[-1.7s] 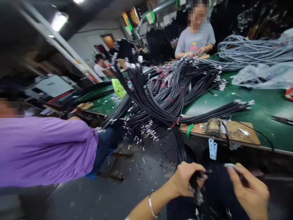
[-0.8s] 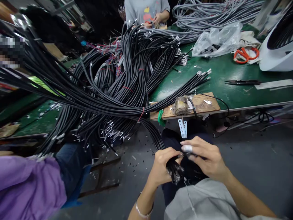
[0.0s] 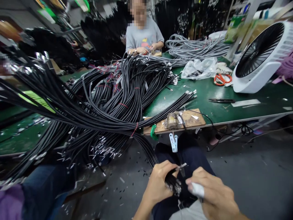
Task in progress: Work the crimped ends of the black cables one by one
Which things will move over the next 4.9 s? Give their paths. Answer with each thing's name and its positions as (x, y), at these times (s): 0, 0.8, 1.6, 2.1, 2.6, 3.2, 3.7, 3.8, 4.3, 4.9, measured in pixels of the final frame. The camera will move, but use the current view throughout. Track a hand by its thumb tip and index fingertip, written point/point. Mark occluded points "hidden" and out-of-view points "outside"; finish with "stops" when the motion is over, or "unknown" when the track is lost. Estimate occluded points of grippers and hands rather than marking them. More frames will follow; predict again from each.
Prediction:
left hand: (176, 175)/(180, 173) (178, 172)/(183, 164) (175, 177)/(179, 169) (174, 164)/(175, 165) (175, 166)/(178, 164) (180, 163)/(183, 161) (178, 167)/(178, 170) (174, 167)/(174, 169) (173, 158)/(173, 161) (171, 162)/(173, 165)
right hand: (195, 188)/(187, 187) (187, 190)/(183, 170) unknown

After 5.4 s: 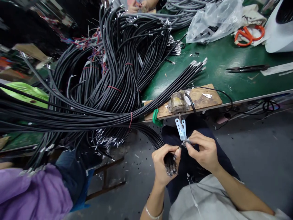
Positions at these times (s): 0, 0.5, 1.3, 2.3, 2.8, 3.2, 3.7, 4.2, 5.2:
red-tied bundle of black cables: (131, 120) (131, 120) (130, 121) (129, 123) (111, 112) (111, 110) (119, 112) (119, 113) (123, 116)
left hand: (180, 150)/(180, 153) (184, 157)/(182, 160) (182, 150)/(178, 153) (201, 190)/(200, 184) (165, 194)/(160, 193) (181, 198)/(182, 193) (183, 163)/(185, 162) (179, 162)/(184, 158) (180, 154)/(182, 156)
right hand: (186, 142)/(186, 146) (183, 152)/(184, 160) (179, 121)/(182, 130) (164, 138)/(161, 135) (98, 122)/(99, 107) (131, 110)/(134, 103) (196, 160)/(193, 159) (186, 152)/(184, 156) (184, 147)/(180, 149)

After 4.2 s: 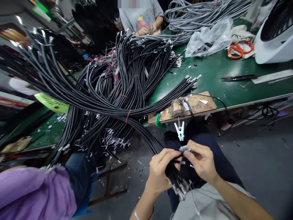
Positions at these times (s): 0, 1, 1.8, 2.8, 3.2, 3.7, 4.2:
left hand: (178, 161)/(182, 157) (179, 154)/(181, 156) (177, 151)/(179, 157) (180, 153)/(183, 155) (179, 152)/(182, 152) (180, 158)/(183, 152) (182, 151)/(186, 153)
right hand: (184, 152)/(182, 155) (182, 147)/(179, 149) (184, 149)/(183, 150) (187, 146)/(185, 147) (188, 143)/(181, 143) (183, 151)/(183, 162) (183, 123)/(176, 132)

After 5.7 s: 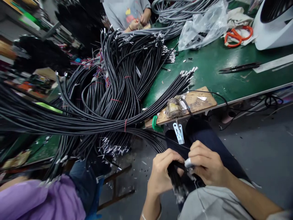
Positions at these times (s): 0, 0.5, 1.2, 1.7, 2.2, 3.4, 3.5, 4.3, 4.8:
left hand: (185, 167)/(183, 165) (185, 159)/(185, 158) (185, 158)/(188, 157) (185, 154)/(187, 157) (183, 155)/(187, 156) (184, 167)/(189, 160) (183, 165)/(188, 162) (183, 150)/(186, 148) (188, 162)/(185, 161)
right hand: (190, 169)/(188, 168) (189, 150)/(187, 156) (191, 141)/(191, 147) (192, 148)/(191, 155) (189, 146)/(188, 150) (182, 160)/(187, 166) (182, 154)/(188, 159) (183, 120)/(174, 132) (191, 167)/(184, 166)

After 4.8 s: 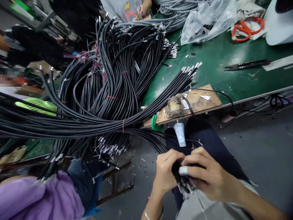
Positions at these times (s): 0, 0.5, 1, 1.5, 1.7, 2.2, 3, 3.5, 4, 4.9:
left hand: (188, 166)/(186, 164) (184, 165)/(188, 161) (184, 157)/(185, 158) (186, 160)/(189, 159) (186, 162)/(189, 162) (181, 159)/(185, 159) (183, 159)/(186, 158) (188, 173)/(186, 174) (185, 164)/(183, 168) (183, 161)/(180, 163)
right hand: (192, 172)/(185, 171) (192, 160)/(191, 162) (193, 153)/(188, 160) (190, 152)/(187, 150) (189, 158)/(187, 156) (188, 154)/(186, 155) (192, 148)/(190, 151) (191, 168)/(192, 176) (184, 135)/(185, 140) (177, 128)/(182, 137)

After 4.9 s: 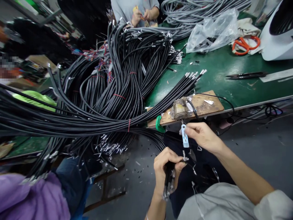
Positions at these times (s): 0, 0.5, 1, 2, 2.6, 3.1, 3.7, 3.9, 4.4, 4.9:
left hand: (187, 162)/(183, 164) (187, 151)/(188, 153) (192, 161)/(193, 162) (187, 158)/(190, 160) (183, 157)/(187, 163) (190, 160)/(192, 161) (190, 158)/(191, 159) (188, 161)/(189, 166) (190, 169)/(188, 176) (186, 161)/(185, 163)
right hand: (183, 129)/(187, 138) (189, 125)/(181, 137) (196, 167)/(190, 167) (195, 155)/(195, 146) (189, 155)/(197, 155) (200, 156)/(201, 147) (197, 157)/(197, 161) (195, 149)/(195, 155) (192, 173)/(191, 181) (190, 130)/(183, 140)

